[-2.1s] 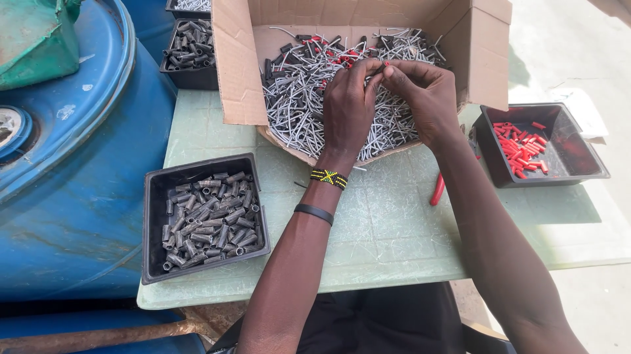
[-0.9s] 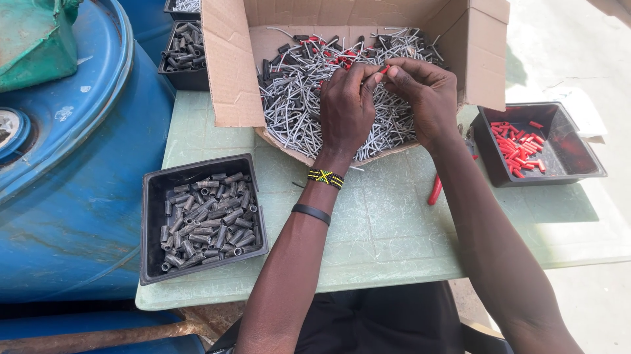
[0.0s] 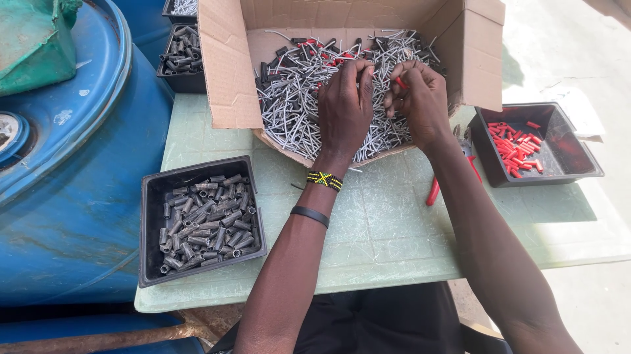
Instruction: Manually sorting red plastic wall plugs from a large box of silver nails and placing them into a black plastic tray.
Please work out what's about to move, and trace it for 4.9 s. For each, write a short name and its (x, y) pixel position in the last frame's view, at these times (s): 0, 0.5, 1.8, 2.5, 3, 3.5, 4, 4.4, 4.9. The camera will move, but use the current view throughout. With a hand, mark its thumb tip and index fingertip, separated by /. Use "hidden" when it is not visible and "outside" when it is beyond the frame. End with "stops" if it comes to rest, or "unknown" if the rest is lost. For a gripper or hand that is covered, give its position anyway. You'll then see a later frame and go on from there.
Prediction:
red plastic wall plug: (400, 84) (477, 53) hidden hidden hidden hidden hidden hidden hidden
left hand: (369, 71)/(369, 69) (365, 72)/(366, 70) (379, 86)/(376, 99) (338, 86)/(347, 63) (340, 98)/(351, 69) (342, 98)/(353, 73) (340, 102)/(352, 76) stops
right hand: (401, 72)/(392, 77) (478, 57)/(488, 41) (241, 149)/(230, 148) (355, 52)/(350, 43) (374, 60)/(360, 57) (356, 69)/(357, 62) (402, 15)/(403, 22) (378, 58)/(360, 59) (374, 74)/(360, 56)

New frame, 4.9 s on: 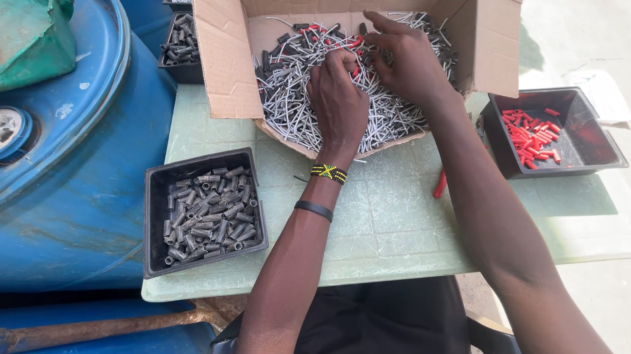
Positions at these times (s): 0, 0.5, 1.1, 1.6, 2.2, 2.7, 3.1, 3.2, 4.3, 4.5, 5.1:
pair of dark grey plastic sleeves: hidden hidden hidden hidden (358, 51) (360, 45) (277, 26) (228, 85) hidden hidden hidden
left hand: (345, 90)/(354, 63) (343, 91)/(353, 64) (347, 90)/(353, 64) (345, 91)/(353, 66) (354, 60)/(348, 50) (356, 58)/(352, 51) (358, 67)/(354, 69) (357, 68)/(352, 68) (339, 81)/(340, 51) (345, 81)/(346, 50) (371, 66)/(357, 64)
right hand: (378, 59)/(364, 40) (375, 57)/(364, 51) (365, 55)/(371, 48) (366, 43)/(370, 40) (355, 55)/(354, 44) (361, 49)/(358, 45) (274, 42)/(272, 23) (236, 96)/(216, 73) (365, 58)/(354, 48) (363, 58)/(353, 50) (364, 42)/(367, 49)

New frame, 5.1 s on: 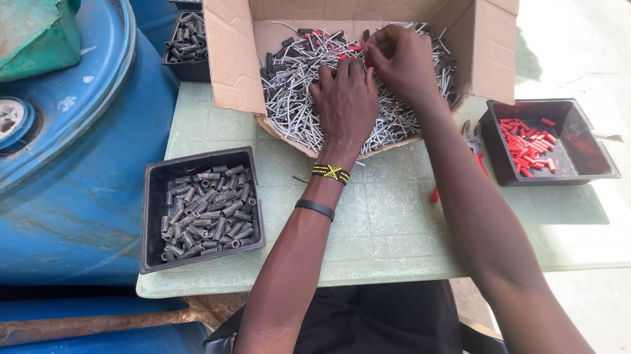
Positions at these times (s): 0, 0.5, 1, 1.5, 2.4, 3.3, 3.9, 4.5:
left hand: (373, 70)/(360, 68) (354, 59)/(355, 60) (356, 63)/(356, 63) (364, 67)/(359, 67) (381, 57)/(383, 53) (381, 76)/(380, 65) (364, 85)/(368, 71) (361, 79)/(362, 66)
right hand: (367, 47)/(369, 53) (376, 56)/(375, 56) (371, 49)/(380, 50) (389, 35)/(388, 40) (402, 91)/(395, 69) (616, 47)/(620, 39) (393, 76)/(373, 68) (383, 70)/(367, 53)

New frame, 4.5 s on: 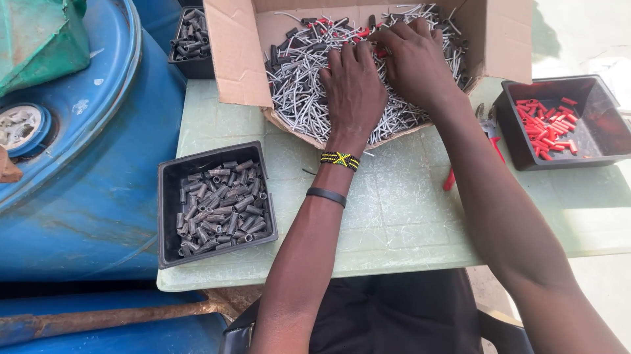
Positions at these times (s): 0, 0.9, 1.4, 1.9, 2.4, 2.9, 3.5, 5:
red plastic wall plug: hidden hidden hidden hidden hidden hidden (362, 43) (385, 57)
left hand: (368, 66)/(368, 52) (373, 63)/(366, 56) (378, 68)/(371, 53) (372, 63)/(364, 56) (366, 66)/(363, 62) (374, 64)/(363, 41) (365, 54)/(356, 34) (384, 57)/(388, 50)
right hand: (390, 54)/(373, 38) (402, 29)/(391, 48) (384, 54)/(389, 53) (396, 30)/(399, 29) (380, 43)/(379, 35) (360, 49)/(366, 52) (367, 45)/(367, 42) (390, 51)/(370, 45)

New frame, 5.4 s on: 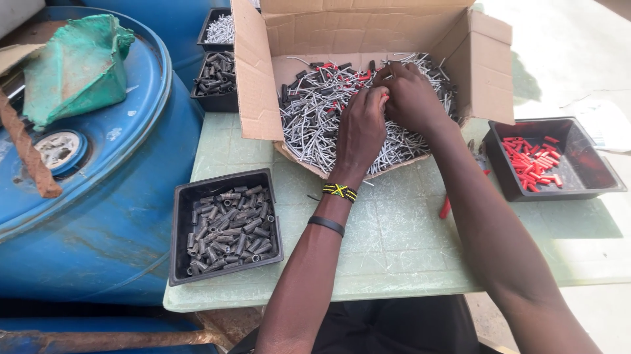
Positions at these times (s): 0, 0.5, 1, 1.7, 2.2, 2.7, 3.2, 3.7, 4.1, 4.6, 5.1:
red plastic wall plug: (385, 98) (346, 87) (365, 88) (348, 87) (390, 98) (368, 96) (346, 94) (354, 92) (359, 91) (366, 89) (369, 89)
dark grey plastic sleeve: hidden hidden hidden hidden hidden hidden (358, 77) (352, 59) (237, 118) hidden hidden
left hand: (384, 98)/(386, 92) (341, 100)/(346, 80) (361, 91)/(369, 79) (340, 89)/(348, 72) (387, 98)/(396, 97) (368, 94)/(381, 90) (336, 93)/(346, 86) (360, 96)/(359, 87) (362, 100)/(364, 93) (358, 101)/(366, 92) (360, 96)/(361, 86)
right hand: (388, 96)/(375, 95) (372, 96)/(366, 89) (372, 102)/(365, 91) (344, 130)/(346, 120) (373, 68)/(361, 69) (356, 101)/(352, 102) (360, 78)/(353, 73) (359, 56)/(349, 54) (242, 127)/(241, 120) (259, 160)/(239, 187) (310, 115)/(259, 112)

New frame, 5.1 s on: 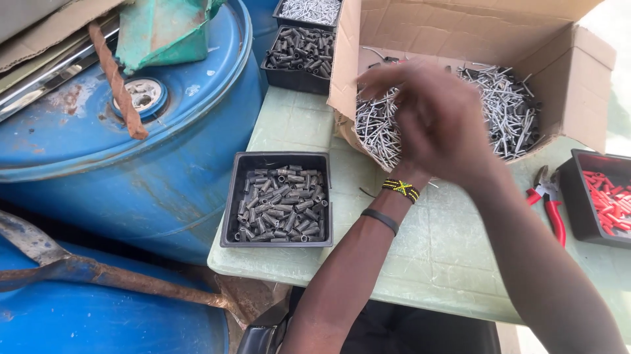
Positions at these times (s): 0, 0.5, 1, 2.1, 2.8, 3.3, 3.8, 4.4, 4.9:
red plastic wall plug: (458, 91) (461, 91) outside hidden hidden hidden hidden hidden hidden
left hand: (446, 97)/(450, 86) (456, 87)/(458, 77) (460, 96)/(466, 94) (478, 117)/(489, 100) (472, 121)/(483, 119) (476, 137)/(464, 145) (479, 138)/(461, 145) (480, 147)/(457, 153) (487, 148)/(464, 154)
right hand: (417, 105)/(368, 92) (461, 98)/(464, 85) outside (530, 108)/(531, 104) outside (410, 100)/(405, 97) (411, 111)/(407, 107) (413, 110)/(406, 100) (419, 118)/(407, 110)

